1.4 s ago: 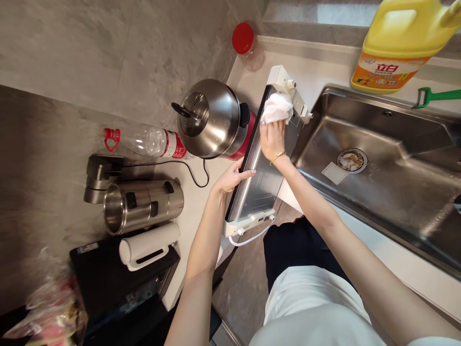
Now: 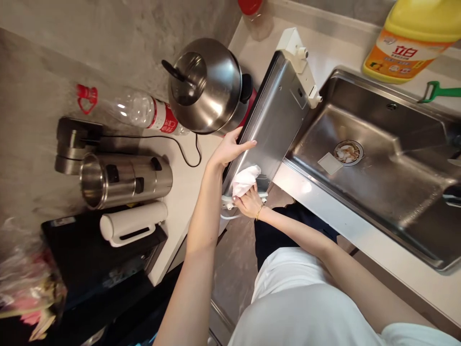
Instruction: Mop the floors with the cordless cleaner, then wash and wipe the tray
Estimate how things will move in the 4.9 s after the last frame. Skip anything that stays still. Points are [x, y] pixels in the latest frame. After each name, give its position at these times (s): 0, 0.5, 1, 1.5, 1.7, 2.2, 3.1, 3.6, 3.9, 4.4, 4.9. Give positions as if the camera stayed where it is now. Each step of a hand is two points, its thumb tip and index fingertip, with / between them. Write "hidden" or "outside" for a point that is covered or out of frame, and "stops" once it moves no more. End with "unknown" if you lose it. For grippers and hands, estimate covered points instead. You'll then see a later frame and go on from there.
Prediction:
steel electric grill tray with white ends: [272, 123] [278, 128] [276, 127] [276, 125] [276, 126] [277, 125] [276, 129] [275, 132] [275, 133] [277, 134] [273, 136]
white wiping cloth: [246, 180] [286, 128] [307, 100] [313, 97] [316, 99] [313, 88] [315, 79] [307, 95] [314, 84] [315, 94] [297, 73]
right hand: [231, 198]/[230, 191] [270, 137]/[270, 131] [294, 108]/[291, 104] [305, 101]/[302, 99] [309, 102]/[306, 108] [305, 96]/[301, 94] [311, 78]/[315, 70] [301, 108]/[303, 93] [311, 85]/[315, 77] [309, 89]/[311, 80] [295, 84]/[294, 66]

